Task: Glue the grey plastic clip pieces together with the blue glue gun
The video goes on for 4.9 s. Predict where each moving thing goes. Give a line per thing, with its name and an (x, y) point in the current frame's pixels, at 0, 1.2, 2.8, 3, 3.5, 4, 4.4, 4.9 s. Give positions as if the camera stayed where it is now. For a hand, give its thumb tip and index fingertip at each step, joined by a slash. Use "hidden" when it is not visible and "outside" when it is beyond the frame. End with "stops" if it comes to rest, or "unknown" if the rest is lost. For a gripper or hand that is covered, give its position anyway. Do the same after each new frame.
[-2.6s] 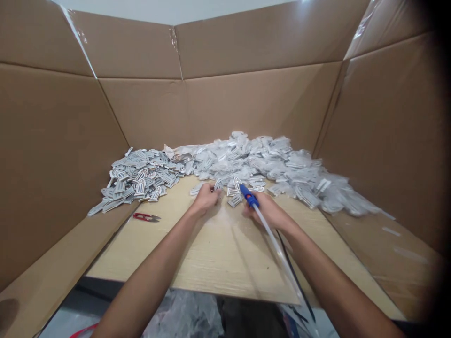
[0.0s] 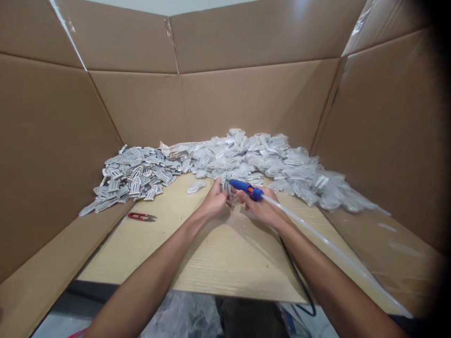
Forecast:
blue glue gun: (247, 190) (249, 187) (254, 186) (254, 186) (253, 186) (251, 189) (242, 198) (264, 177)
grey plastic clip piece: (227, 185) (228, 186) (225, 182) (226, 183) (226, 182) (226, 184) (226, 185) (238, 201)
right hand: (238, 192)/(242, 201) (245, 191)/(248, 194) (245, 184)/(246, 203) (245, 184)/(246, 203) (242, 185)/(248, 206) (238, 190)/(247, 206) (236, 200)/(242, 199) (256, 170)/(248, 186)

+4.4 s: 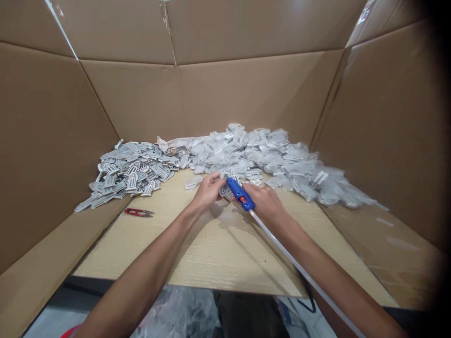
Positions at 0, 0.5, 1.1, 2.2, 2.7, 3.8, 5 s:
blue glue gun: (240, 193) (264, 172) (266, 171) (254, 181) (235, 195) (251, 179) (260, 173)
grey plastic clip piece: (224, 180) (236, 196) (237, 201) (198, 181) hidden hidden hidden
grey plastic clip piece: hidden hidden hidden hidden (201, 176) (237, 192) (233, 185)
left hand: (229, 181)/(221, 184) (241, 197)/(237, 202) (242, 204)/(237, 210) (197, 187)/(197, 181) (202, 181)/(199, 172) (239, 190)/(236, 189) (237, 190)/(236, 180)
right hand: (235, 195)/(241, 194) (255, 165)/(247, 181) (257, 165)/(251, 179) (240, 185)/(246, 192) (237, 208)/(235, 206) (248, 192)/(247, 189) (247, 184)/(251, 182)

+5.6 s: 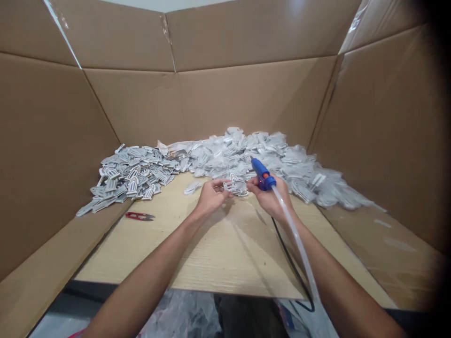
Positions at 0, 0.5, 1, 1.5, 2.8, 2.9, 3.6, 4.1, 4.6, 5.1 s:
blue glue gun: (263, 175) (264, 174) (264, 173) (257, 177) (258, 179) (258, 179) (269, 173) (257, 180) (275, 173) (264, 177)
grey plastic clip piece: (230, 186) (234, 188) (235, 187) (235, 190) (235, 194) (235, 194) (232, 193) (236, 195) (231, 192) (233, 191)
left hand: (232, 193)/(232, 182) (229, 183)/(232, 183) (237, 184)/(237, 188) (240, 183)/(240, 185) (243, 188)/(243, 191) (243, 188)/(242, 192) (240, 187)/(239, 190) (242, 192)/(242, 196) (238, 186)/(235, 190) (239, 186)/(236, 190)
right hand: (248, 184)/(253, 184) (245, 184)/(253, 185) (242, 183)/(252, 186) (237, 186)/(247, 186) (240, 189)/(245, 182) (239, 189)/(247, 183) (249, 178)/(257, 181) (240, 187)/(249, 185) (254, 174)/(265, 178) (244, 181)/(251, 186)

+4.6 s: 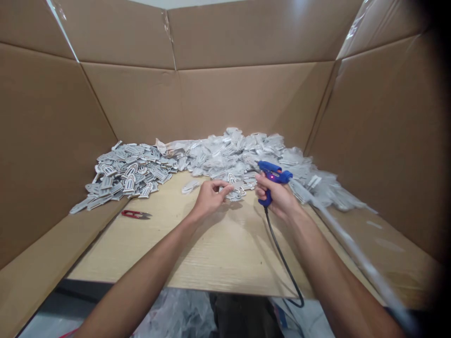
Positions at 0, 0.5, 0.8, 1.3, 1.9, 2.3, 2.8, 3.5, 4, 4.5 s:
blue glue gun: (273, 174) (262, 177) (259, 177) (260, 178) (255, 179) (252, 180) (249, 178) (241, 186) stops
grey plastic clip piece: (229, 192) (231, 191) (233, 191) (235, 189) (233, 186) (234, 189) (227, 187) (219, 187) stops
left hand: (236, 186)/(233, 190) (237, 186)/(234, 190) (238, 185)/(234, 189) (239, 188)/(235, 181) (239, 190)/(235, 178) (238, 186)/(230, 185) (239, 189)/(235, 187) (220, 179)/(220, 183) (227, 190)/(224, 183) (227, 189)/(226, 182)
right hand: (252, 174)/(263, 178) (243, 181)/(249, 186) (242, 183)/(249, 184) (245, 182)/(250, 183) (241, 184)/(247, 185) (238, 186)/(246, 185) (238, 183)/(240, 183) (233, 187)/(237, 199) (233, 190)/(235, 199) (232, 189)/(234, 197)

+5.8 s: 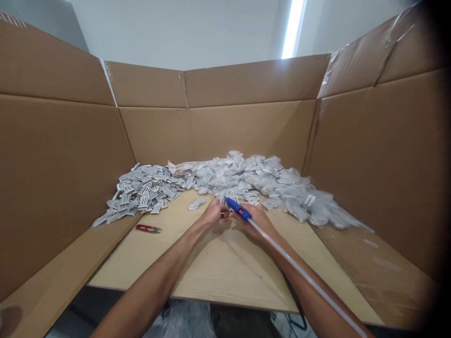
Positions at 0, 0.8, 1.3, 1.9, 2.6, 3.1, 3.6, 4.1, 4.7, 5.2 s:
blue glue gun: (238, 209) (264, 192) (263, 193) (254, 195) (247, 201) (246, 201) (244, 202) (240, 207) (254, 194) (259, 192)
grey plastic clip piece: (223, 201) (231, 207) (234, 206) (219, 195) (223, 199) (223, 198) (223, 199) (222, 200) (234, 209) (233, 209)
left hand: (229, 210)/(226, 204) (240, 210)/(235, 211) (243, 209)/(237, 209) (227, 197)/(220, 198) (227, 196)/(221, 200) (226, 197)/(221, 201) (226, 198)/(220, 202) (226, 200)/(222, 203) (237, 206)/(234, 214) (238, 208)/(233, 216)
right hand: (232, 212)/(232, 215) (257, 186)/(251, 196) (256, 185)/(254, 197) (247, 193)/(244, 207) (239, 200)/(240, 217) (237, 202)/(242, 220) (235, 204)/(247, 222) (232, 213)/(236, 216) (247, 190)/(242, 199) (251, 189)/(250, 199)

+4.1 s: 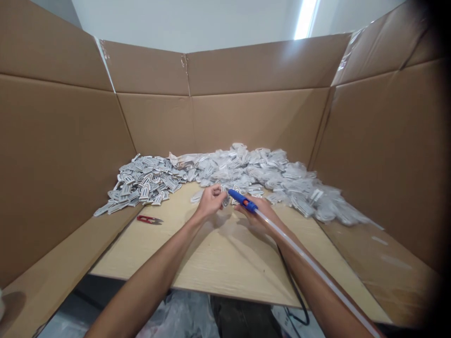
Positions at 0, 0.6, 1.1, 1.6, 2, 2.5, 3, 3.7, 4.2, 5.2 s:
blue glue gun: (243, 200) (259, 186) (265, 185) (268, 184) (265, 185) (267, 184) (268, 186) (251, 193) stops
grey plastic clip piece: (225, 192) (237, 202) (236, 202) (240, 206) (232, 202) (232, 203) (171, 164) (230, 193) stops
left hand: (229, 193)/(225, 196) (241, 199)/(238, 207) (241, 201)/(236, 209) (245, 207)/(239, 214) (236, 200)/(233, 206) (236, 198)/(235, 202) (186, 170)/(185, 172) (237, 193)/(235, 189) (242, 197)/(229, 187) (242, 198)/(228, 190)
right hand: (235, 206)/(239, 209) (251, 182)/(246, 192) (256, 181)/(254, 193) (258, 178)/(256, 190) (254, 182)/(255, 192) (256, 182)/(253, 195) (253, 183)/(254, 196) (241, 194)/(243, 203) stops

